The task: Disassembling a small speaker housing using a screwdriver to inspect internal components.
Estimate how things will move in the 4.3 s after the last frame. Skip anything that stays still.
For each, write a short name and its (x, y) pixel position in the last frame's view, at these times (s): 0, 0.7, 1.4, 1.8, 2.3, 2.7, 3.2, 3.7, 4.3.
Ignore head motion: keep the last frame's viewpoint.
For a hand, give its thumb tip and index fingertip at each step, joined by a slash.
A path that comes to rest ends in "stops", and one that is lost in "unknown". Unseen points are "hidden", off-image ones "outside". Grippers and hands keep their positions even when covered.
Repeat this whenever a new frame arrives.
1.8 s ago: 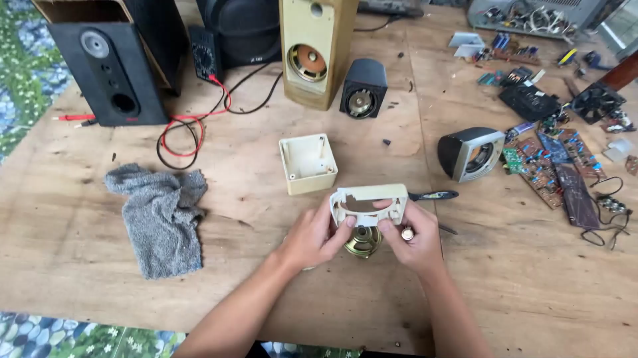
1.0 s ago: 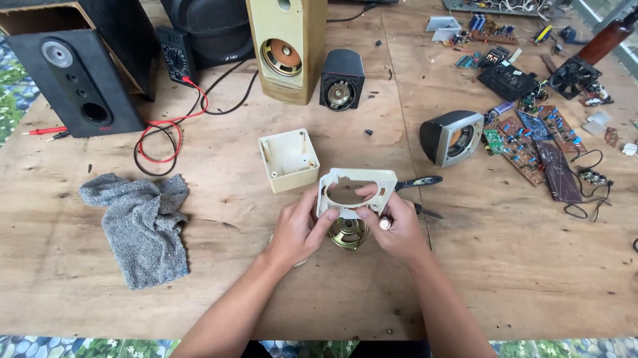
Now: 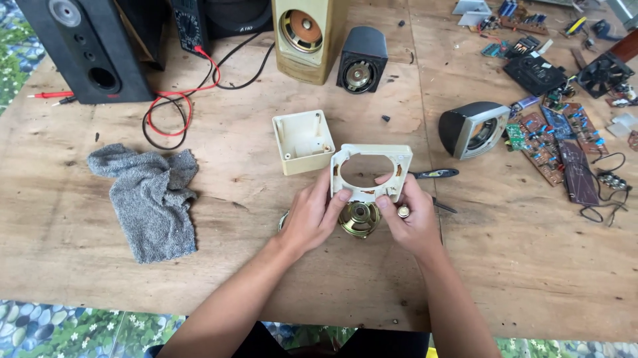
left hand: (346, 188)/(345, 155) (343, 188)/(343, 157) (350, 193)/(343, 161) (351, 194)/(344, 161) (350, 190)/(343, 160) (350, 191)/(345, 159) (353, 193)/(350, 155) (346, 192)/(351, 165) (349, 192)/(353, 169)

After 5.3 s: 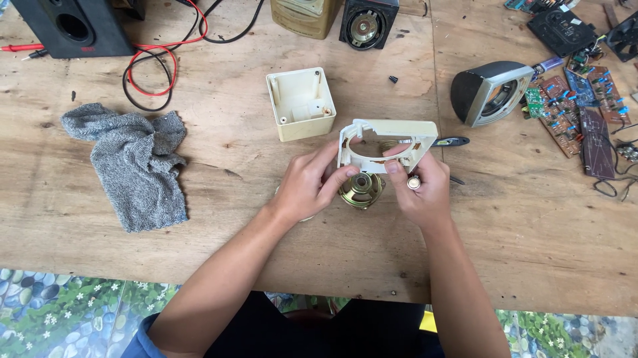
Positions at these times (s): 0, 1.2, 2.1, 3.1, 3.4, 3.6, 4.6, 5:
left hand: (355, 169)/(354, 139) (352, 165)/(353, 148) (351, 166)/(353, 145) (350, 163)/(349, 126) (353, 162)/(349, 121) (353, 160)/(349, 119) (362, 181)/(357, 124) (371, 204)/(356, 123)
right hand: (392, 159)/(386, 153) (386, 163)/(383, 156) (387, 162)/(383, 155) (384, 161)/(380, 152) (382, 163)/(380, 152) (379, 166)/(380, 154) (380, 176)/(384, 153) (387, 163)/(384, 152)

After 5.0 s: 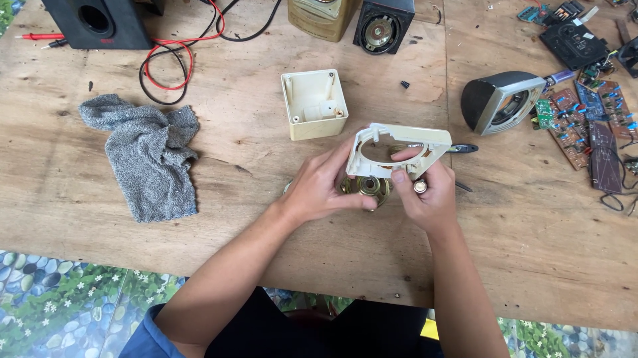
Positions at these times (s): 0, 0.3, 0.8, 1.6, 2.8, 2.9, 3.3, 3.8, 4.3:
left hand: (380, 206)/(369, 126) (377, 177)/(368, 123) (378, 210)/(366, 127) (380, 195)/(367, 124) (378, 200)/(367, 123) (378, 200)/(366, 123) (373, 169)/(368, 124) (360, 166)/(361, 135) (367, 165)/(363, 137)
right hand: (398, 166)/(395, 155) (384, 191)/(394, 160) (384, 215)/(396, 159) (384, 197)/(393, 157) (389, 203)/(393, 156) (387, 202)/(393, 156) (390, 168)/(391, 156) (393, 165)/(388, 159) (385, 170)/(388, 155)

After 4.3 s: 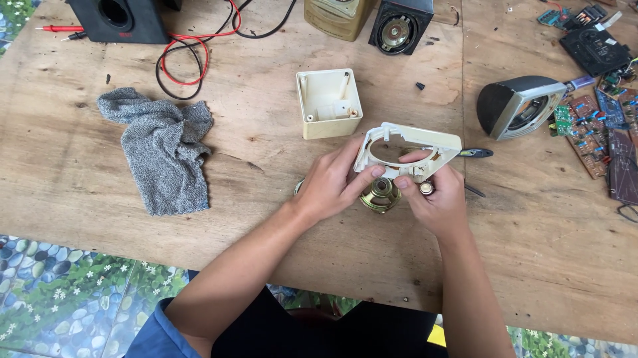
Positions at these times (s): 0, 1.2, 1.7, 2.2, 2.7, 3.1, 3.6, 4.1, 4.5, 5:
left hand: (381, 166)/(378, 137) (371, 161)/(370, 149) (375, 163)/(373, 149) (378, 162)/(382, 133) (379, 164)/(380, 134) (382, 163)/(385, 132) (381, 165)/(382, 134) (378, 166)/(379, 133) stops
right hand: (399, 172)/(403, 157) (402, 171)/(397, 164) (401, 170)/(396, 162) (408, 166)/(402, 159) (408, 166)/(404, 159) (409, 166)/(406, 158) (410, 167)/(407, 160) (408, 168)/(404, 162) (406, 169)/(404, 163) (398, 176)/(430, 144)

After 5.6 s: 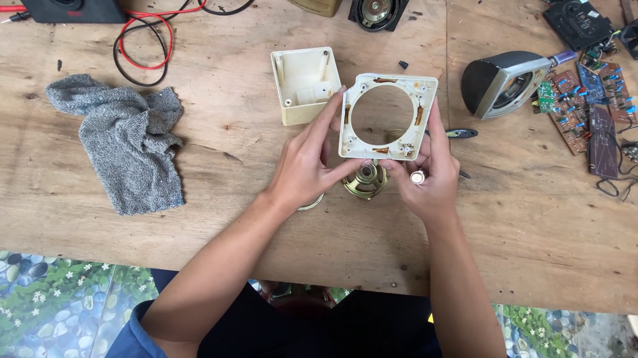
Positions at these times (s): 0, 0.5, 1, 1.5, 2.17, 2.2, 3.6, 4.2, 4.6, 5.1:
cream speaker faceplate with round opening: (387, 116) (379, 125) (370, 120) (371, 122) (378, 125) (378, 125) (408, 263) (391, 251) stops
clear-handled tester screwdriver: (418, 177) (425, 179) (482, 164) (445, 148) (449, 144) (449, 144) (463, 226) (455, 226) (454, 221) (443, 215)
left hand: (363, 161)/(337, 93) (368, 167)/(343, 100) (372, 172)/(345, 99) (370, 167)/(345, 102) (370, 167)/(354, 108) (370, 167)/(354, 108) (423, 304)/(389, 240) (407, 298)/(376, 221) (405, 283)/(378, 221) (405, 282)/(379, 222)
right hand: (383, 156)/(435, 101) (395, 160)/(425, 104) (536, 157)/(510, 155) (480, 155)/(449, 142) (487, 158)/(458, 138) (489, 159)/(459, 139) (512, 213)/(470, 226) (517, 217)/(481, 237) (501, 206)/(469, 229) (464, 197)/(451, 224)

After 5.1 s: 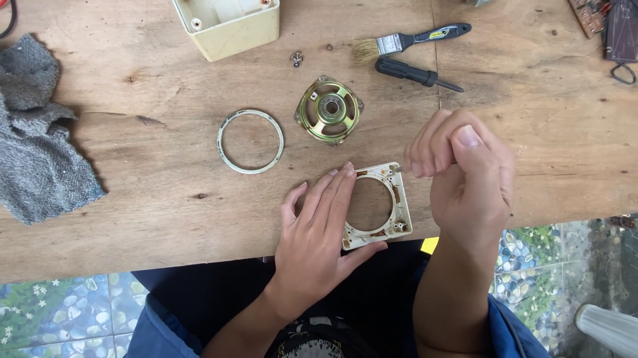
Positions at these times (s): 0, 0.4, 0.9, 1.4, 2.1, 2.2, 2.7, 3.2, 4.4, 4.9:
cream speaker faceplate with round opening: (371, 206) (370, 206) (370, 206) (369, 209) (369, 210) (370, 210) (371, 212) (370, 213) (373, 220) (376, 223)
clear-handled tester screwdriver: (432, 161) (426, 160) (435, 162) (440, 149) (449, 188) (459, 171) (443, 166) (436, 162) (447, 191) (447, 188)
left hand: (391, 240)/(353, 175) (391, 243)/(353, 176) (391, 243)/(352, 175) (392, 245)/(352, 175) (391, 247)/(353, 177) (391, 246)/(352, 177) (390, 246)/(353, 179) (389, 247)/(350, 180) (392, 255)/(355, 185) (395, 260)/(358, 185)
right hand: (459, 132)/(442, 171) (459, 119)/(450, 169) (473, 119)/(464, 172) (527, 84)/(478, 138) (546, 182)/(483, 210) (558, 140)/(499, 185) (541, 128)/(479, 166) (526, 104)/(470, 153) (559, 160)/(491, 199) (541, 154)/(480, 189)

